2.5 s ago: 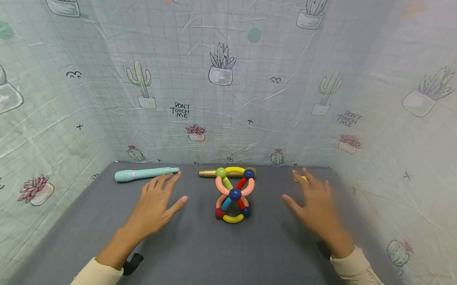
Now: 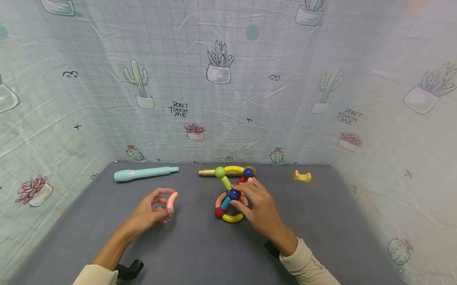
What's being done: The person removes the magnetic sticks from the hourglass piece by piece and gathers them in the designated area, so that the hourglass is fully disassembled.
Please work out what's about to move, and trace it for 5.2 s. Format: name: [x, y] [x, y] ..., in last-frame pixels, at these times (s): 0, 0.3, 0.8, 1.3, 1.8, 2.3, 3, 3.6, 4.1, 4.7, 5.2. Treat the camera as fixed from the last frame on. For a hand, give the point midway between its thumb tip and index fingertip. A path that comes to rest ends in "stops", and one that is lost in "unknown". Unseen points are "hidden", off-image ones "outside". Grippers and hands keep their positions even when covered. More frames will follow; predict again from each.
pink curved magnetic stick: [171, 201] [139, 214] [115, 228] [114, 232] stops
dark blue magnetic ball: [234, 194] [234, 194] [234, 194] [234, 194] [234, 194] [233, 194] [232, 191] [218, 185] [177, 178] [164, 181] [165, 180]
left hand: [172, 201] [140, 214] [116, 229] [118, 216] [184, 201] [235, 198] [235, 194] [220, 185] [178, 177] [165, 179] [171, 169]

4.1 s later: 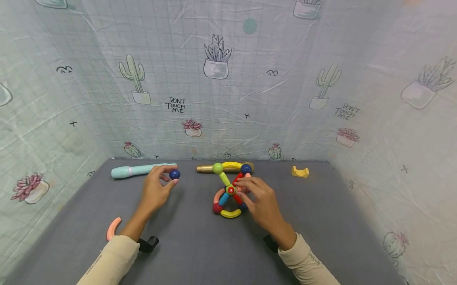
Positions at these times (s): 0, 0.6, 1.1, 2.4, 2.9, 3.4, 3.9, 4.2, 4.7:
dark blue magnetic ball: [174, 174] [162, 178] stops
pink curved magnetic stick: [248, 177] [248, 177] [248, 177] [244, 185] [246, 180] [245, 182] [246, 182] [246, 181] [243, 184]
left hand: [176, 174] [163, 176] [169, 166] [225, 161] stops
right hand: [234, 190] [234, 190] [233, 191] [241, 184] [245, 179] [244, 181] [245, 181] [246, 178] [229, 192]

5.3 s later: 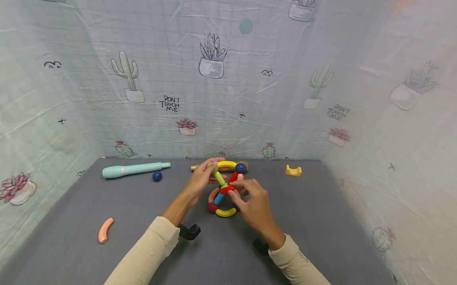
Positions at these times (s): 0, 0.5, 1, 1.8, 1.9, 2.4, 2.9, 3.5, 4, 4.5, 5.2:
short red magnetic stick: [227, 190] [270, 194] [304, 206] [307, 210] stops
pink curved magnetic stick: [240, 178] [240, 178] [240, 178] [240, 178] [240, 178] [240, 178] [240, 183] [239, 185] [220, 201] [164, 212] [123, 227]
left hand: [220, 161] [219, 161] [220, 161] [221, 162] [221, 162] [218, 161] [234, 179] [240, 184] [222, 195] [166, 204] [127, 219]
right hand: [229, 189] [271, 190] [305, 202] [276, 181] [264, 175] [233, 159] [234, 158] [232, 161] [232, 161] [232, 161] [228, 162]

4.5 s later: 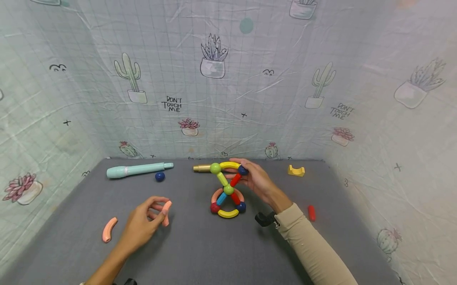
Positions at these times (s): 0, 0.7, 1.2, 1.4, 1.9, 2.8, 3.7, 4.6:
pink curved magnetic stick: [166, 211] [126, 226] [124, 228] stops
green magnetic ball: [215, 169] [215, 169] [215, 169] [215, 169] [213, 169] [210, 170] [147, 176] hidden
left hand: [168, 204] [130, 218] [145, 203] [173, 190] [214, 171] [211, 172] [147, 177] [178, 164]
right hand: [233, 161] [229, 162] [221, 166] [220, 166] [219, 167] [220, 164] [221, 164] [225, 155]

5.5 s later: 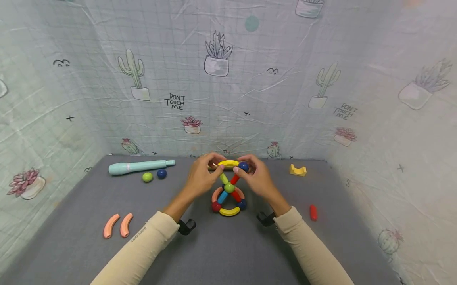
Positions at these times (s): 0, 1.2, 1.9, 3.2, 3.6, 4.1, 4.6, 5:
yellow curved magnetic stick: [228, 163] [189, 176] [152, 217] hidden [143, 226] stops
dark blue magnetic ball: [243, 166] [244, 166] [244, 166] [242, 166] [242, 166] [241, 166] [219, 158] [175, 163]
left hand: [224, 163] [187, 177] [150, 215] [205, 176] [238, 165] [242, 166] [220, 160] [175, 164]

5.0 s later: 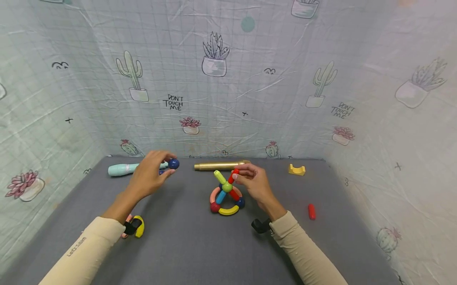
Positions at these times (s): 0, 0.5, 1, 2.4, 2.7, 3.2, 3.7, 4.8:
dark blue magnetic ball: [174, 163] [133, 177] [132, 181] stops
short red magnetic stick: [233, 176] [233, 176] [234, 175] [234, 175] [235, 174] [261, 176] [289, 189] hidden
left hand: [173, 164] [134, 178] [130, 183] [227, 183] stops
right hand: [232, 172] [231, 175] [229, 176] [228, 177] [230, 176] [258, 178] [287, 189] [257, 181]

